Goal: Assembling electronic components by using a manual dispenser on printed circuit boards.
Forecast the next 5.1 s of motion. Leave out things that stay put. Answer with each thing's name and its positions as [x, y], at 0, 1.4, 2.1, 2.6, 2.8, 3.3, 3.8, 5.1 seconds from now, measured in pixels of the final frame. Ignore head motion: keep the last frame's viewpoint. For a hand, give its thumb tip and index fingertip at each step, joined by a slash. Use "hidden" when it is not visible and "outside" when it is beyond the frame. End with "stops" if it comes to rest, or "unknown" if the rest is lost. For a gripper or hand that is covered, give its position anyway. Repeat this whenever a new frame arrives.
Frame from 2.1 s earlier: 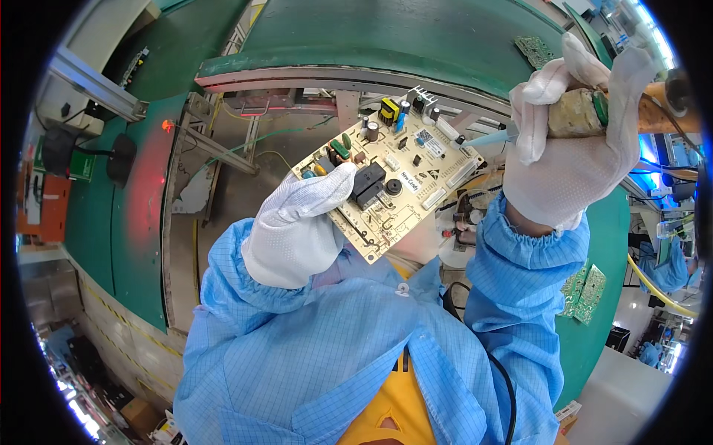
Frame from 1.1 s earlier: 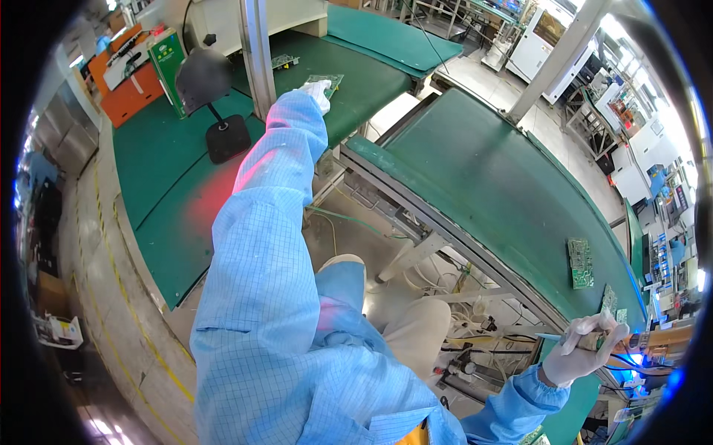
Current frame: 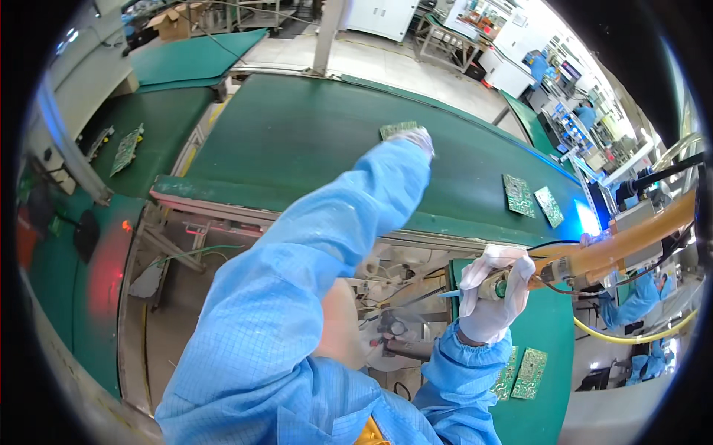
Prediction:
manual glue dispenser with blue nozzle: [496, 286] [455, 263] [459, 259] [449, 264] [428, 267] [416, 294] [408, 288] [412, 300]
cream and green circuit board: [399, 132] [75, 283] [70, 266] [133, 291] [223, 294] [298, 333] [315, 336] [309, 337]
left hand: [426, 159]/[417, 136] [88, 288]/[92, 265] [74, 270]/[71, 250] [171, 278]/[177, 240] [252, 284]/[260, 263] [315, 321]/[327, 306] [311, 344]/[326, 324] [296, 341]/[311, 321]
right hand: [534, 264]/[494, 253] [509, 219]/[450, 228] [514, 225]/[450, 212] [474, 241]/[462, 192] [464, 243]/[448, 187] [474, 260]/[409, 230] [479, 271]/[395, 211] [499, 275]/[388, 243]

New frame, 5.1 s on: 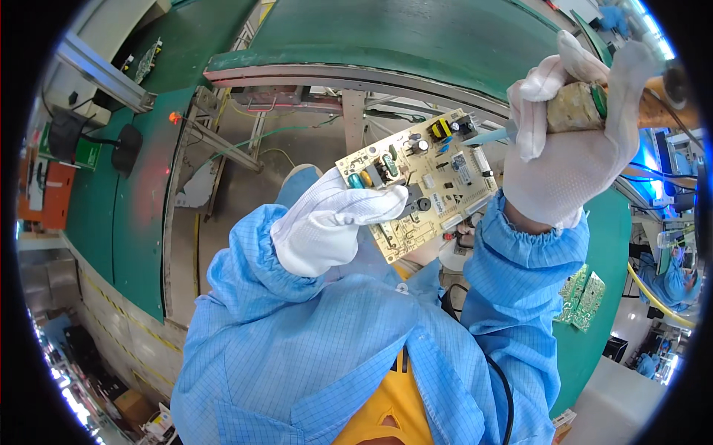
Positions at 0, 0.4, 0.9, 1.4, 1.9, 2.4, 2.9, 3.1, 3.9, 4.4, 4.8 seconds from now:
manual glue dispenser with blue nozzle: [577, 108] [569, 110] [578, 113] [575, 114] [579, 121] [584, 128] [591, 126] [597, 134] [594, 149] [614, 272] [596, 321]
cream and green circuit board: [418, 184] [419, 195] [410, 189] [408, 192] [396, 171] [397, 175] [286, 45] [195, 21] [159, 56] stops
left hand: [395, 197]/[408, 178] [399, 208]/[412, 185] [378, 198]/[394, 180] [370, 193]/[387, 184] [353, 171]/[374, 161] [350, 168]/[373, 154] [281, 63]/[292, 47] [202, 23]/[196, 15] outside [570, 259]/[606, 244] [583, 279]/[608, 259]
right hand: [649, 99]/[564, 21] [641, 103]/[571, 33] [604, 89]/[564, 34] [559, 70]/[554, 34] [631, 110]/[594, 45] [644, 136]/[598, 56] [620, 105]/[596, 76] [642, 126]/[595, 83] [600, 120]/[576, 103] [632, 269]/[609, 233] [609, 320]/[583, 299]

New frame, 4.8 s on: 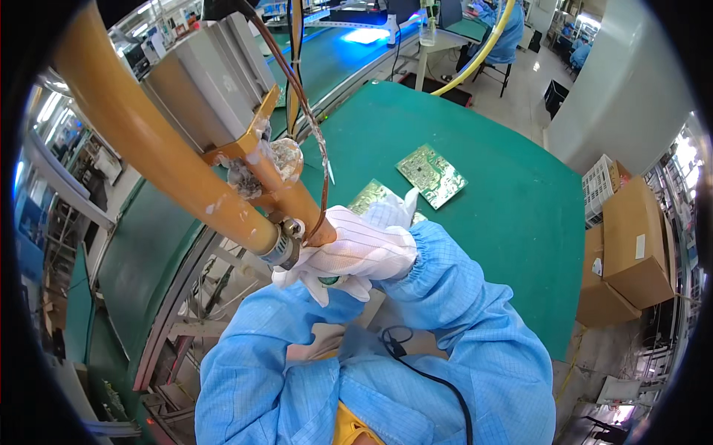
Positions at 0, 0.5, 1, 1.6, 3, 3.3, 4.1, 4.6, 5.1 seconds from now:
manual glue dispenser with blue nozzle: [323, 261] [278, 271] [166, 276] [136, 271] [142, 277] [134, 291] [129, 301] [128, 313] [127, 303]
cream and green circuit board: [381, 206] [215, 239] [163, 386] outside [186, 355] [202, 327] [196, 348] [196, 351] [194, 354]
left hand: [368, 202]/[362, 160] [222, 234]/[229, 195] [178, 413]/[159, 389] outside [188, 373]/[175, 347] [207, 346]/[202, 326] [195, 368]/[192, 337] [195, 369]/[190, 336] [190, 375]/[185, 344]
right hand: [297, 265]/[292, 275] [243, 273]/[248, 282] [138, 245]/[147, 263] [104, 239]/[118, 265] [117, 242]/[119, 263] [108, 255]/[113, 278] [105, 271]/[106, 288] [101, 293]/[105, 296] [104, 275]/[105, 294]

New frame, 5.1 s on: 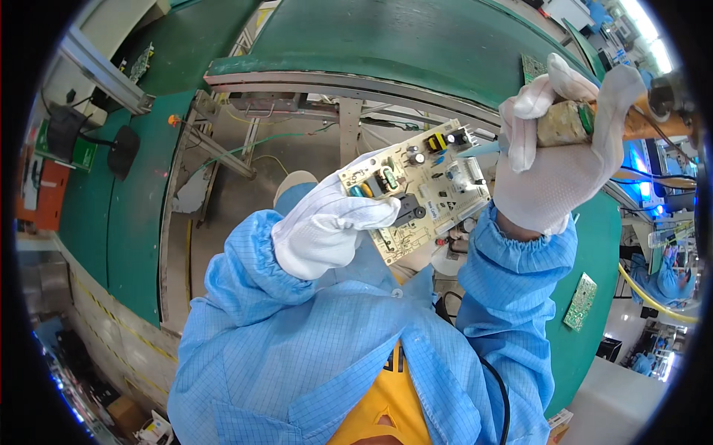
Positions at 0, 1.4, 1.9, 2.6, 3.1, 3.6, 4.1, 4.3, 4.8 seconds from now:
manual glue dispenser with blue nozzle: [565, 123] [565, 136] [573, 144] [568, 149] [575, 142] [602, 171] [597, 165] [589, 159] [591, 162]
cream and green circuit board: [416, 191] [409, 202] [400, 192] [395, 188] [391, 184] [228, 17] hidden hidden hidden
cream and green circuit board: [534, 69] [534, 69] [534, 69] [534, 69] [534, 69] [534, 69] [534, 69] [534, 69] [512, 58]
left hand: [393, 208]/[410, 163] [383, 207]/[396, 186] [372, 193]/[390, 179] [355, 202]/[368, 181] [357, 182]/[377, 167] [224, 20]/[226, 10] [194, 33]/[195, 20] outside [507, 85]/[519, 55]
right hand: [625, 109]/[546, 52] [607, 118]/[564, 65] [636, 151]/[581, 79] [636, 152]/[582, 87] [621, 137]/[571, 82] [638, 167]/[604, 133] [606, 140]/[575, 132] [599, 133]/[573, 127] [587, 158]/[586, 143]

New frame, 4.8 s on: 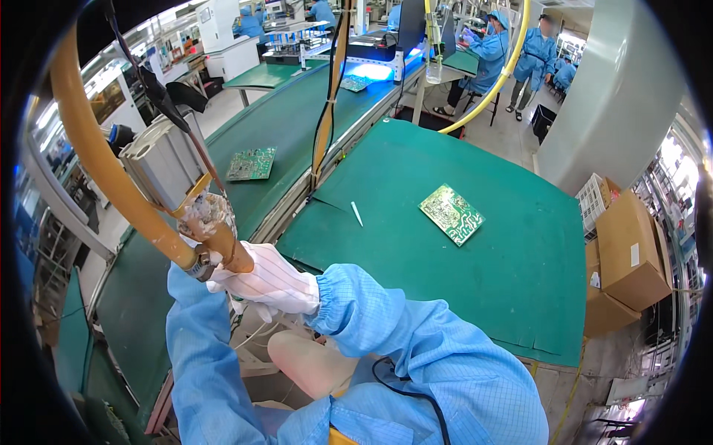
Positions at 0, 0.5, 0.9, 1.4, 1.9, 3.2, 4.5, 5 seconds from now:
manual glue dispenser with blue nozzle: [232, 267] [233, 289] [206, 304] [173, 311] [179, 305] [175, 333] [159, 396] [156, 406]
cream and green circuit board: [178, 255] [161, 286] [171, 431] hidden hidden outside [222, 426] [219, 431]
left hand: [222, 225]/[200, 201] [150, 306]/[152, 282] outside/[164, 428] unknown
right hand: [218, 287]/[217, 267] [200, 292]/[207, 293] [186, 278]/[179, 287] [138, 272]/[141, 300] [144, 273]/[156, 296] [145, 301]/[145, 316] [148, 391]/[132, 382] [143, 409]/[127, 384]

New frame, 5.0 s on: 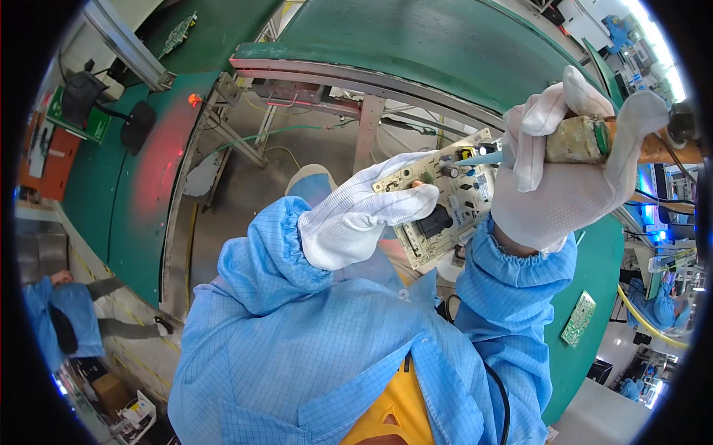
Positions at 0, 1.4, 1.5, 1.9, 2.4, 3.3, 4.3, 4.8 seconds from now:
manual glue dispenser with blue nozzle: [577, 140] [579, 139] [580, 140] [586, 140] [581, 151] [596, 160] [607, 196] [609, 210]
cream and green circuit board: [438, 200] [422, 200] [422, 201] [418, 194] [418, 187] [229, 1] [194, 33] [194, 33]
cream and green circuit board: hidden [559, 92] [559, 92] [559, 92] [559, 92] [559, 92] [559, 92] [547, 56]
left hand: [426, 195]/[441, 171] [387, 185]/[408, 166] [387, 183]/[403, 164] [378, 166]/[404, 156] [363, 153]/[394, 147] [242, 5]/outside [555, 94]/[545, 54] [540, 64]/[536, 46]
right hand: [580, 115]/[536, 52] [623, 117]/[561, 74] [626, 122]/[561, 69] [627, 125]/[581, 74] [648, 164]/[597, 87] [633, 147]/[596, 123] [640, 197]/[608, 169] [638, 204]/[607, 185]

